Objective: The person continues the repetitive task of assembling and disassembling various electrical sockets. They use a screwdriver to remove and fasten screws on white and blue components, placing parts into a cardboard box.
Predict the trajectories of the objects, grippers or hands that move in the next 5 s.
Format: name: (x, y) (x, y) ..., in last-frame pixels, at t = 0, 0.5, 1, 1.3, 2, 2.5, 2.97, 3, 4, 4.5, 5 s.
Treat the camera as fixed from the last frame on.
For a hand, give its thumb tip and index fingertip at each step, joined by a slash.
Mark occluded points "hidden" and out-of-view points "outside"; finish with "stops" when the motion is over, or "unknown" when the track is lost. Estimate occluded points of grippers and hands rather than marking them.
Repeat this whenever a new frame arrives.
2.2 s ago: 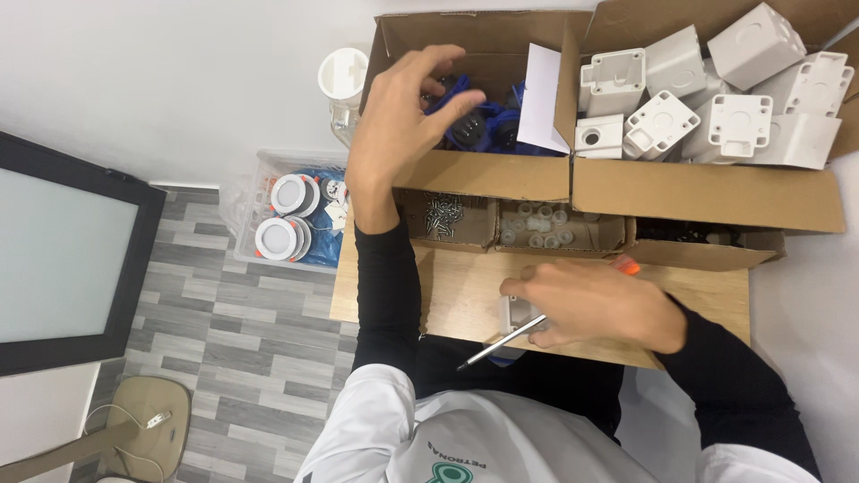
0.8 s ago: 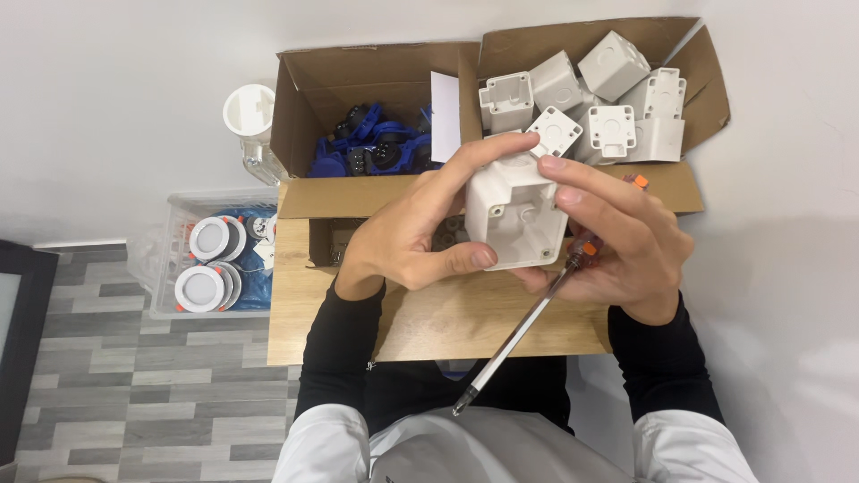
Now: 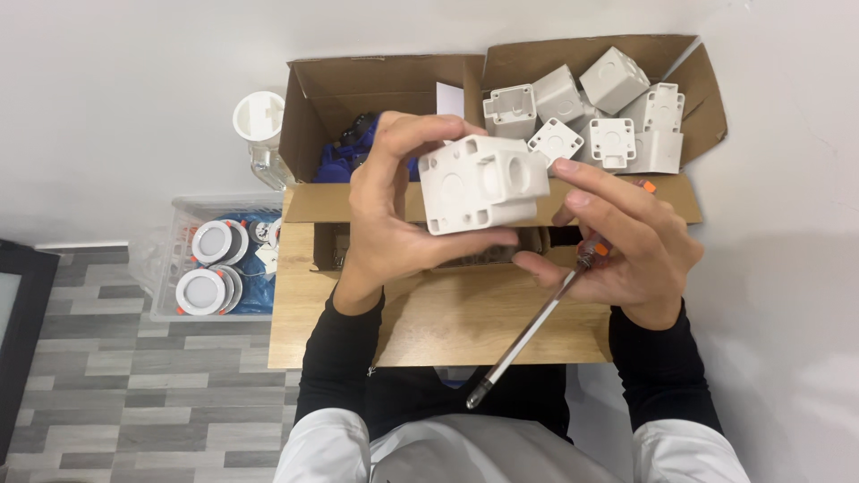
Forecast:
white plastic socket box: (481, 184) (475, 184) (500, 196) (490, 303) (465, 323) stops
orange screwdriver handle: (617, 224) (607, 222) (589, 274) (581, 298) (482, 385) (438, 369) (428, 335) stops
metal screwdriver shaft: (525, 337) (513, 322) (565, 293) (690, 297) (583, 391) (589, 358) (525, 339) (524, 338) (524, 340) stops
left hand: (516, 242)/(460, 128) (496, 201)/(474, 144) (518, 226)/(493, 151) (500, 324)/(489, 268) (501, 404)/(485, 353) (476, 375)/(457, 346) (472, 343)/(446, 302) stops
right hand: (515, 249)/(578, 198) (509, 244)/(548, 198) (541, 267)/(582, 255) (656, 294)/(608, 315) (525, 412)/(516, 388) (564, 372)/(552, 359) (488, 332)/(489, 326) (486, 331)/(488, 325) (481, 322)/(482, 328) (482, 321)/(480, 333) (474, 324)/(478, 329)

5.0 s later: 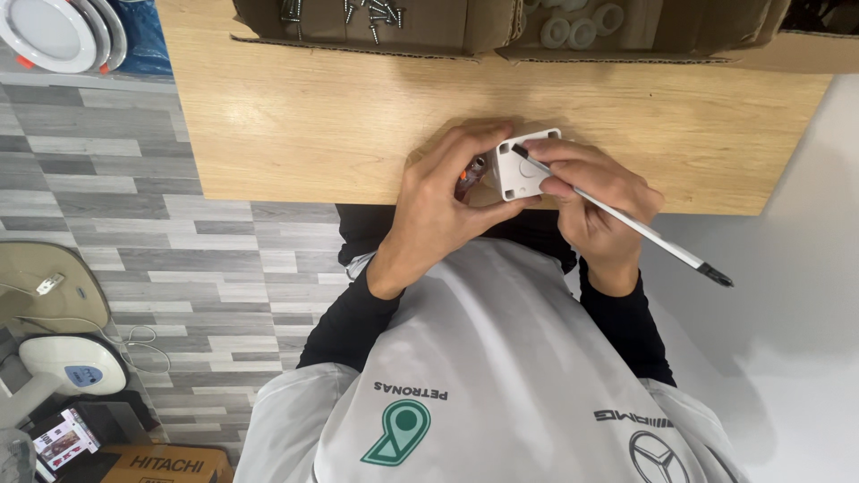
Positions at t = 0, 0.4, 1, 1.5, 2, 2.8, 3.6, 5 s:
metal screwdriver shaft: (621, 216) (626, 220) (621, 217) (619, 221) (618, 227) (605, 236) (613, 233) (593, 228)
right hand: (551, 171)/(548, 175) (553, 173)/(549, 175) (550, 172)/(551, 173) (546, 175)/(550, 173) (547, 177)/(551, 180) (539, 186)/(541, 182) stops

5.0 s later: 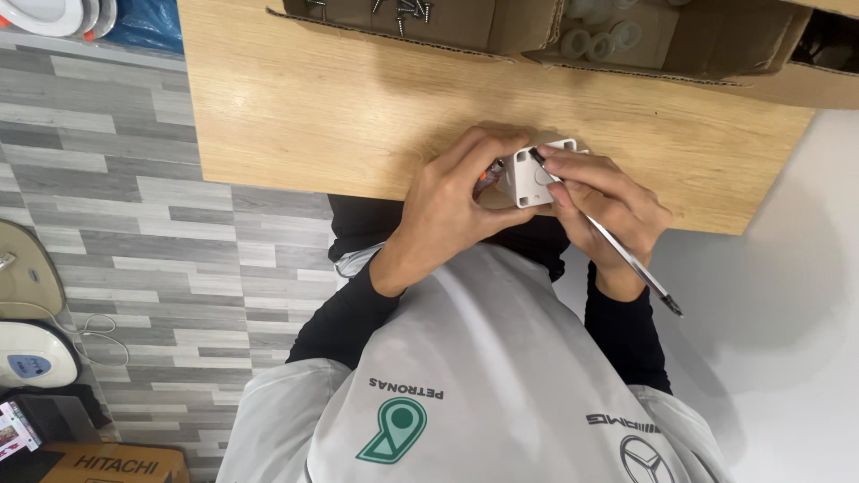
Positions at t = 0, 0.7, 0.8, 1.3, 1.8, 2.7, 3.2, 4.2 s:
orange screwdriver handle: (489, 174) (487, 172) (487, 170) (483, 170) (482, 167) (481, 154) (464, 137) (605, 97)
metal screwdriver shaft: (605, 232) (612, 239) (610, 233) (618, 246) (629, 245) (685, 262) (704, 227) (746, 206)
left hand: (546, 204)/(524, 142) (546, 190)/(532, 133) (549, 192)/(536, 134) (550, 193)/(539, 138) (548, 197)/(532, 141) (557, 205)/(535, 140) (550, 196)/(539, 132) (661, 173)/(660, 149)
right hand: (559, 191)/(566, 188) (550, 183)/(559, 194) (549, 183)/(559, 192) (545, 189)/(557, 196) (577, 182)/(583, 188) (633, 184)/(639, 188) (653, 173)/(667, 166) (715, 180)/(693, 156)

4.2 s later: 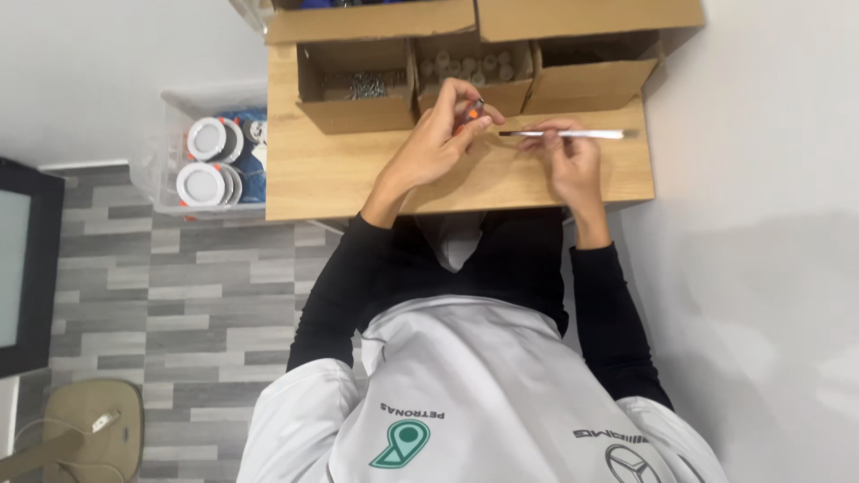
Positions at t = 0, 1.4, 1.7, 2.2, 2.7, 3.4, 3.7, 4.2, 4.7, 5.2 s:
orange screwdriver handle: (471, 115) (429, 176) (430, 172) (409, 162) stops
metal screwdriver shaft: (568, 134) (517, 154) (495, 149) (478, 164) (490, 152) (480, 143) (465, 120) stops
white downlight trim ring: (200, 185) (200, 185) (200, 185) (200, 185) (205, 175) (169, 161) (198, 174) (460, 148) (456, 135) (442, 132)
downlight body with orange spring clips: hidden hidden hidden hidden hidden (185, 163) (226, 176) (484, 151) (475, 142) (466, 150)
left hand: (487, 118)/(479, 106) (445, 181)/(456, 180) (437, 178)/(449, 158) (366, 172)/(363, 155) (234, 180)/(188, 158) (211, 171)/(149, 147) (218, 214)/(196, 144) (488, 215)/(463, 113) (463, 168)/(455, 102) (438, 144)/(457, 101)
right hand: (545, 130)/(535, 128) (487, 164)/(497, 170) (472, 166)/(476, 163) (491, 156)/(492, 162) (511, 145)/(506, 154) (509, 143)/(512, 146) (441, 173)/(437, 165) (497, 159)/(474, 135) (474, 151)/(470, 126) (457, 155)/(455, 128)

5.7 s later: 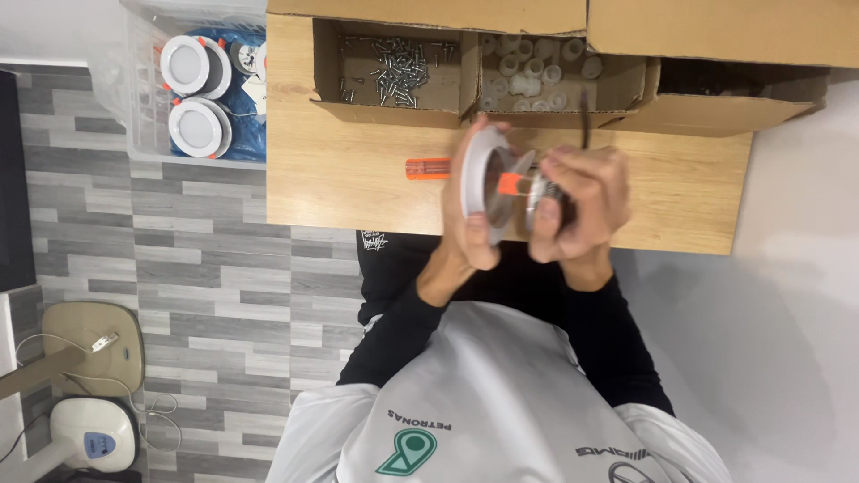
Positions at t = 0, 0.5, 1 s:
white downlight trim ring: (483, 185) (493, 207) (397, 228)
downlight body with orange spring clips: (548, 196) (539, 182) (575, 170)
left hand: (473, 225)/(474, 123) (469, 235)/(457, 144) (383, 232)/(369, 174)
right hand: (545, 205)/(542, 165) (535, 196)/(544, 156) (592, 178)/(584, 142)

